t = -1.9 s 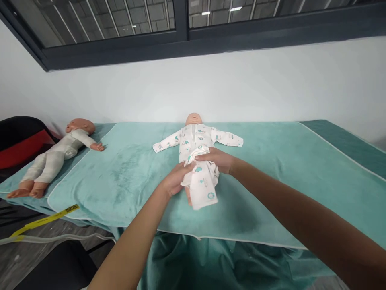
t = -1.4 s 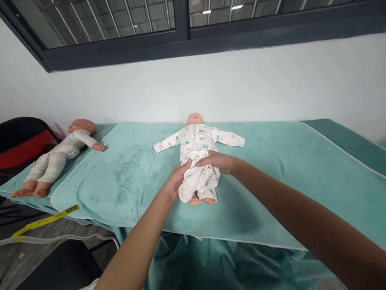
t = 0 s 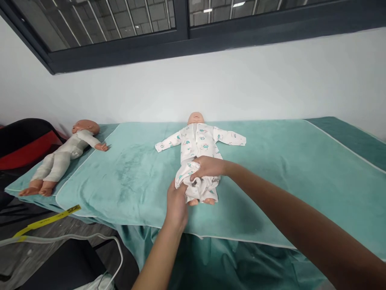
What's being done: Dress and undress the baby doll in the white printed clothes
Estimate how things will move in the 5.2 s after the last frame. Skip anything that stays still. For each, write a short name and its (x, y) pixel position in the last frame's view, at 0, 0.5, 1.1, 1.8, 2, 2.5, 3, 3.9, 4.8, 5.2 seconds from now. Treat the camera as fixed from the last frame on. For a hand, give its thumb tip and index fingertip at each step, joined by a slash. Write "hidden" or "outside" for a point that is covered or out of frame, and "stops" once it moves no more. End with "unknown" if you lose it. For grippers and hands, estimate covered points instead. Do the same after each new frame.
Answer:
white printed baby pants: (197, 184) (195, 199) (194, 199) (195, 186) (194, 185) (197, 181) (200, 186) (198, 183) (194, 188) (196, 186)
white printed baby shirt: (198, 141) (198, 141) (198, 141) (198, 141) (198, 141) (198, 141) (191, 141) (217, 128) stops
left hand: (192, 181)/(189, 173) (192, 200)/(186, 192) (190, 202)/(185, 192) (175, 175)/(178, 184) (170, 164)/(171, 180) (182, 164)/(181, 167) (191, 161)/(188, 151) (178, 171)/(178, 171) (178, 174)/(174, 177) (179, 173)/(176, 176)
right hand: (191, 182)/(189, 175) (194, 188)/(194, 184) (192, 190)/(194, 185) (195, 195)/(189, 182) (193, 189)/(190, 180) (197, 174)/(200, 167) (199, 161)/(201, 156) (219, 164)/(219, 164) (211, 185)/(217, 187) (213, 174)/(217, 176)

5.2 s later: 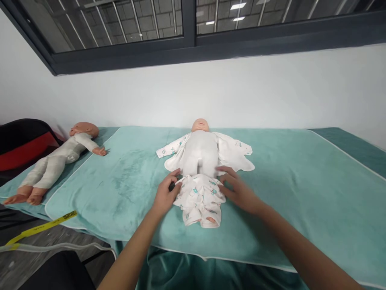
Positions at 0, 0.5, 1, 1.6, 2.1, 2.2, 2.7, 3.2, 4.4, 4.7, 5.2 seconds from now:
white printed baby pants: (200, 198) (202, 183) (202, 182) (201, 183) (201, 183) (201, 182) (202, 183) (201, 183) (203, 182) stops
left hand: (182, 183)/(178, 187) (182, 153)/(180, 158) (188, 147)/(190, 148) (189, 145)/(186, 149) (185, 145)/(186, 146) (186, 145)/(187, 145) (185, 146)/(187, 143) (186, 147)/(186, 152) (189, 147)/(187, 153) (189, 147)/(187, 154) (188, 147)/(191, 148)
right hand: (220, 186)/(224, 189) (214, 150)/(219, 153) (212, 146)/(214, 148) (209, 146)/(209, 148) (208, 139)/(211, 141) (210, 139)/(213, 143) (215, 152)/(216, 157) (216, 156)/(214, 158) (217, 155)/(222, 156) (219, 162)/(220, 163) (216, 159)/(218, 164)

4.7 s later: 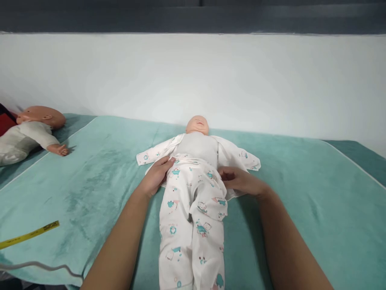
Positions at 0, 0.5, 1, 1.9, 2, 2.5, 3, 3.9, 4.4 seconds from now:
white printed baby pants: (193, 213) (195, 213) (197, 213) (200, 209) (202, 208) (202, 207) (201, 209) (198, 208) (197, 203)
left hand: (178, 160)/(174, 168) (177, 159)/(182, 160) (176, 178)/(178, 172) (183, 172)/(182, 166) (184, 170)/(181, 165) (183, 166)/(178, 164) (180, 165)/(175, 159) (175, 153)/(176, 154) (174, 151)/(175, 151)
right hand: (218, 187)/(220, 185) (215, 177)/(215, 183) (216, 174)/(210, 175) (213, 167)/(210, 152) (213, 167)/(208, 155) (213, 167)/(208, 163) (217, 158)/(214, 158) (215, 153)/(217, 159) (211, 150)/(213, 152)

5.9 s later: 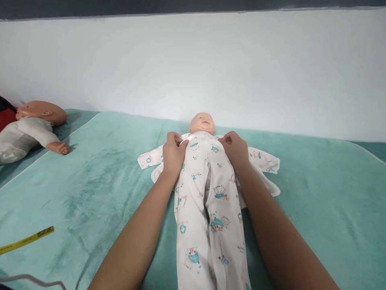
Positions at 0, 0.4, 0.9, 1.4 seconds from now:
left hand: (186, 142)/(181, 139) (181, 148)/(185, 148) (185, 171)/(189, 163) (192, 170)/(195, 166)
right hand: (221, 141)/(223, 143) (226, 148)/(227, 152) (227, 166)/(223, 165) (228, 159)/(220, 156)

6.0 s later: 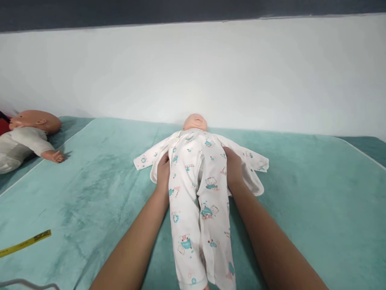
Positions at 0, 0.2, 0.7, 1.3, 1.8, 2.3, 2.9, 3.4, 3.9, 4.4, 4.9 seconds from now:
white printed baby pants: (199, 200) (199, 200) (198, 200) (197, 193) (198, 203) (197, 221) (189, 250) (193, 240) (194, 250) (198, 231) (196, 240)
left hand: (177, 156)/(178, 150) (176, 153)/(178, 147) (173, 148)/(176, 144) (185, 138)/(183, 141) (174, 144)/(177, 139) (164, 249)/(171, 236) outside outside outside outside/(225, 284) outside
right hand: (219, 156)/(214, 154) (222, 155)/(216, 150) (222, 147)/(216, 145) (201, 138)/(207, 143) (211, 138)/(210, 139) (206, 279)/(189, 269) outside outside/(223, 278) outside outside outside

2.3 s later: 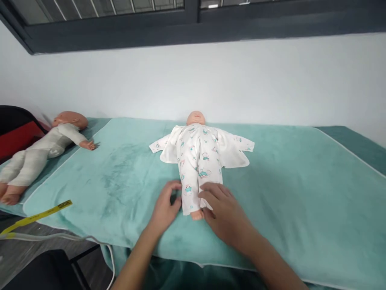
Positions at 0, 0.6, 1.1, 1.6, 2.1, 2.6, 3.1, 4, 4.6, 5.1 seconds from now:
white printed baby pants: (200, 170) (196, 177) (199, 175) stops
left hand: (179, 196)/(183, 188) (177, 219)/(176, 219) (193, 226)/(194, 215) (210, 219)/(213, 220) (213, 219)/(219, 206) (211, 224)/(215, 217) (178, 176)/(179, 165) (183, 164)/(186, 164) (166, 168)/(173, 166) (167, 154)/(162, 153)
right hand: (207, 204)/(196, 200) (194, 224)/(194, 229) (221, 217)/(218, 206) (222, 227)/(215, 225) (227, 222)/(222, 214) (228, 236)/(223, 235) (220, 173)/(215, 163) (217, 170)/(209, 170) (229, 172)/(222, 174) (238, 156)/(240, 156)

